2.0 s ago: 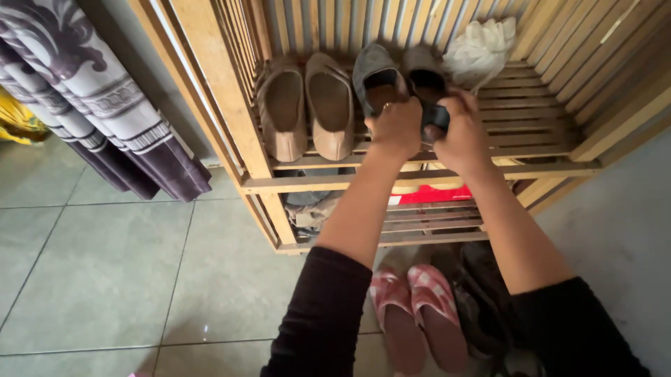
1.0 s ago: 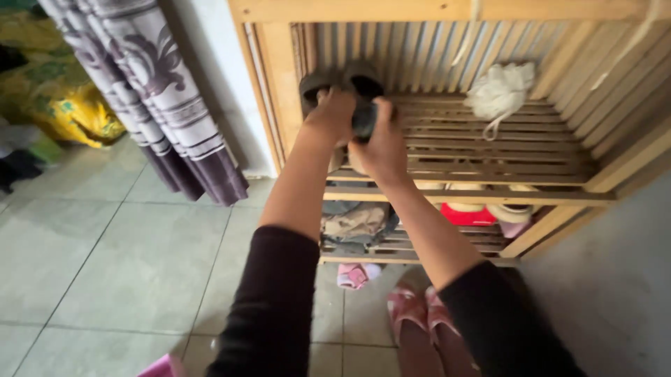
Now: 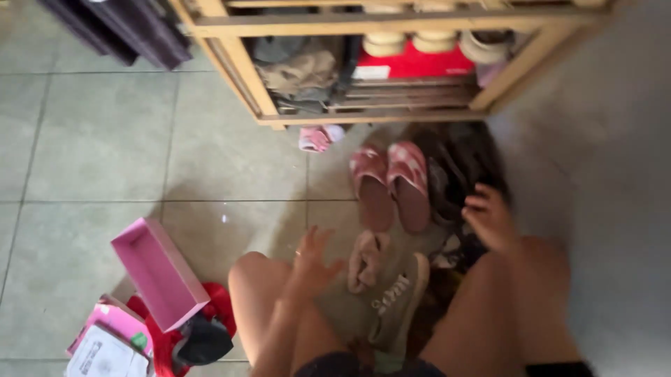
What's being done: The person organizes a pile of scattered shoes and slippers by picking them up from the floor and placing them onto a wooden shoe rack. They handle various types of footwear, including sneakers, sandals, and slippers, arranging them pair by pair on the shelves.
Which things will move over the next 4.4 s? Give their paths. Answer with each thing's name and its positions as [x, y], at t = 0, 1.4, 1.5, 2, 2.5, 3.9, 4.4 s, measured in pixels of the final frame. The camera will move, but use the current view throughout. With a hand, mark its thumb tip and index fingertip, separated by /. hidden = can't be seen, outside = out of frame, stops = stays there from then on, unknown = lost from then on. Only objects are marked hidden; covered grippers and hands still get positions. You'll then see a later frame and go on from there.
dark sneaker with white sole: [446, 178] [446, 178] [446, 178] [475, 223] outside outside outside
dark sneaker with white sole: [480, 162] [480, 162] [480, 162] [470, 188] [670, 98] outside hidden
left hand: [342, 261]/[331, 228] [471, 269]/[482, 246] [472, 250]/[482, 232] [454, 265]/[448, 252] [638, 221]/[631, 187] outside outside
right hand: [466, 210]/[478, 187] [478, 264]/[484, 233] [478, 252]/[486, 221] [491, 242]/[479, 222] outside outside outside

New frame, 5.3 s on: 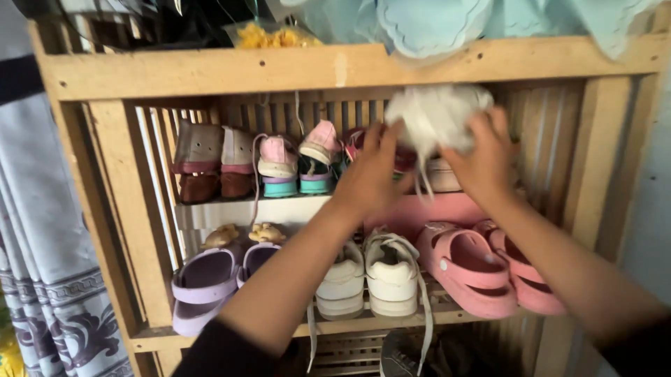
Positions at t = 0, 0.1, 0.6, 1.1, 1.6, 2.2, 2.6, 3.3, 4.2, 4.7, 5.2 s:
dark sneaker with white sole: [404, 354] [404, 354] [404, 354] [404, 354] outside outside outside stops
dark sneaker with white sole: [461, 356] [461, 356] [461, 356] outside outside outside outside stops
white bath pouf: [437, 117] [413, 113] [406, 98] hidden hidden hidden hidden hidden hidden hidden hidden
left hand: [414, 176]/[398, 120] [397, 167]/[381, 119] [387, 188]/[383, 145] [543, 352]/[531, 316] outside outside outside outside unknown
right hand: [442, 144]/[464, 123] [428, 139]/[431, 117] [432, 127]/[417, 107] [567, 343]/[599, 288] outside outside outside outside unknown

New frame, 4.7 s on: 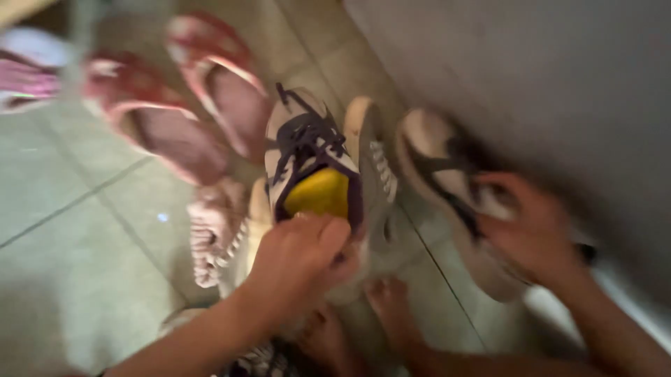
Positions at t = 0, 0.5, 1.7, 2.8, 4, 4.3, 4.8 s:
chunky sneaker with yellow and maroon heel: [311, 168] outside hidden hidden hidden hidden hidden
chunky sneaker with yellow and maroon heel: [467, 199] outside outside hidden hidden hidden hidden
left hand: [353, 254]/[337, 249] [285, 76]/[283, 67] outside unknown
right hand: [474, 217]/[485, 177] [332, 61]/outside outside unknown

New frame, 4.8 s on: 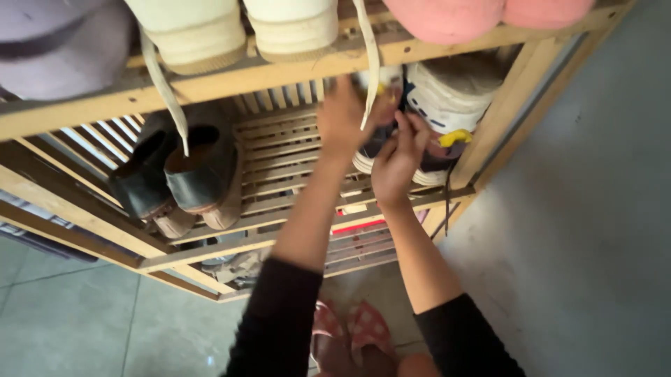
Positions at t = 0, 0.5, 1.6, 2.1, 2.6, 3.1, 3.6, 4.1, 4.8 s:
chunky sneaker with yellow and maroon heel: [382, 94] [388, 110] [384, 86] [399, 111] stops
gray canvas sneaker: hidden hidden hidden hidden hidden outside outside [353, 271] [436, 61]
gray canvas sneaker: hidden hidden hidden hidden hidden outside outside [521, 312] [599, 80]
left hand: [392, 93]/[356, 67] [409, 129]/[358, 86] [418, 122]/[371, 67] [429, 161]/[384, 102] [361, 331]/[325, 295] outside outside outside/[405, 347] [453, 153]/[525, 63]
right hand: [399, 136]/[401, 111] [388, 203]/[418, 185] [447, 171]/[461, 150] [438, 188]/[490, 160] [425, 273]/[433, 247] outside outside outside/[545, 347] [538, 131]/[557, 71]

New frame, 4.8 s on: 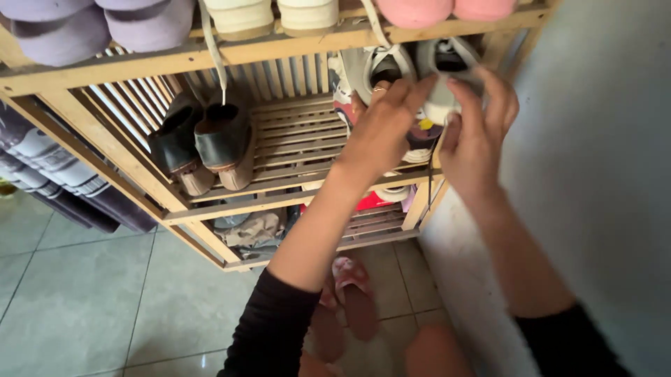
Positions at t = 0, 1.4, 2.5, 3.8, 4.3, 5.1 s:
gray canvas sneaker: [383, 71] [380, 66] hidden hidden hidden [403, 91]
gray canvas sneaker: [446, 75] [433, 60] hidden hidden hidden hidden
pink plaid slipper: [327, 325] [327, 325] [327, 325] [300, 317] [297, 322] [118, 147]
pink plaid slipper: [355, 296] [355, 296] [355, 296] [350, 284] [363, 294] [193, 97]
left hand: [397, 131]/[432, 74] [398, 60]/[373, 59] [268, 359]/[265, 355] [338, 329]/[317, 313] [321, 319]/[309, 303] [160, 166]/[147, 137]
right hand: [453, 122]/[450, 79] [417, 77]/[464, 44] [354, 337]/[351, 318] [339, 299]/[342, 289] [335, 312]/[342, 307] [187, 83]/[188, 75]

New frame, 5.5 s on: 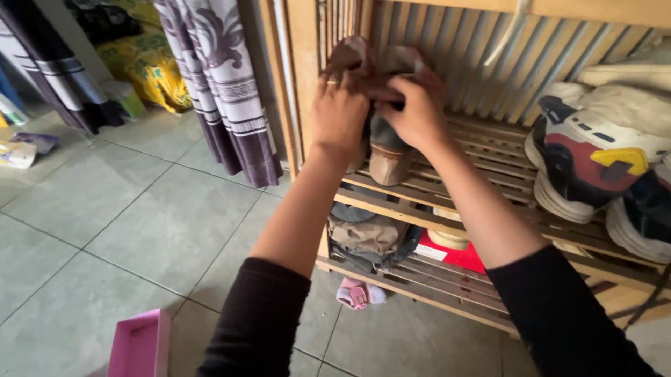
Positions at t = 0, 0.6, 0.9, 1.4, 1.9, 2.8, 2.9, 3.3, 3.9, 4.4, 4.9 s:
pink plaid slipper: [348, 63] hidden hidden hidden hidden [406, 106] [406, 106] [406, 106] [406, 106] [406, 106] hidden
pink plaid slipper: [404, 75] hidden hidden hidden hidden [464, 117] [464, 117] [464, 117] [464, 117] [464, 117] hidden
white running shoe with dark laces: hidden hidden outside outside outside [488, 256] [488, 243] [493, 216] [511, 193] [510, 177] hidden
white running shoe with dark laces: hidden outside outside outside outside [655, 282] [648, 267] [632, 228] [616, 211] [591, 188] hidden
left hand: [354, 108]/[355, 91] [282, 305]/[288, 278] outside outside outside [464, 247]/[459, 233] [471, 230]/[466, 220] [477, 220]/[458, 198] [511, 263]/[500, 204] [509, 236]/[500, 183] [470, 243]/[469, 208]
right hand: [383, 107]/[388, 93] [348, 305]/[350, 283] outside outside outside [612, 370]/[614, 329] [593, 342]/[601, 304] [559, 293]/[579, 258] [531, 262]/[593, 245] [527, 228]/[589, 215] [496, 252]/[541, 241]

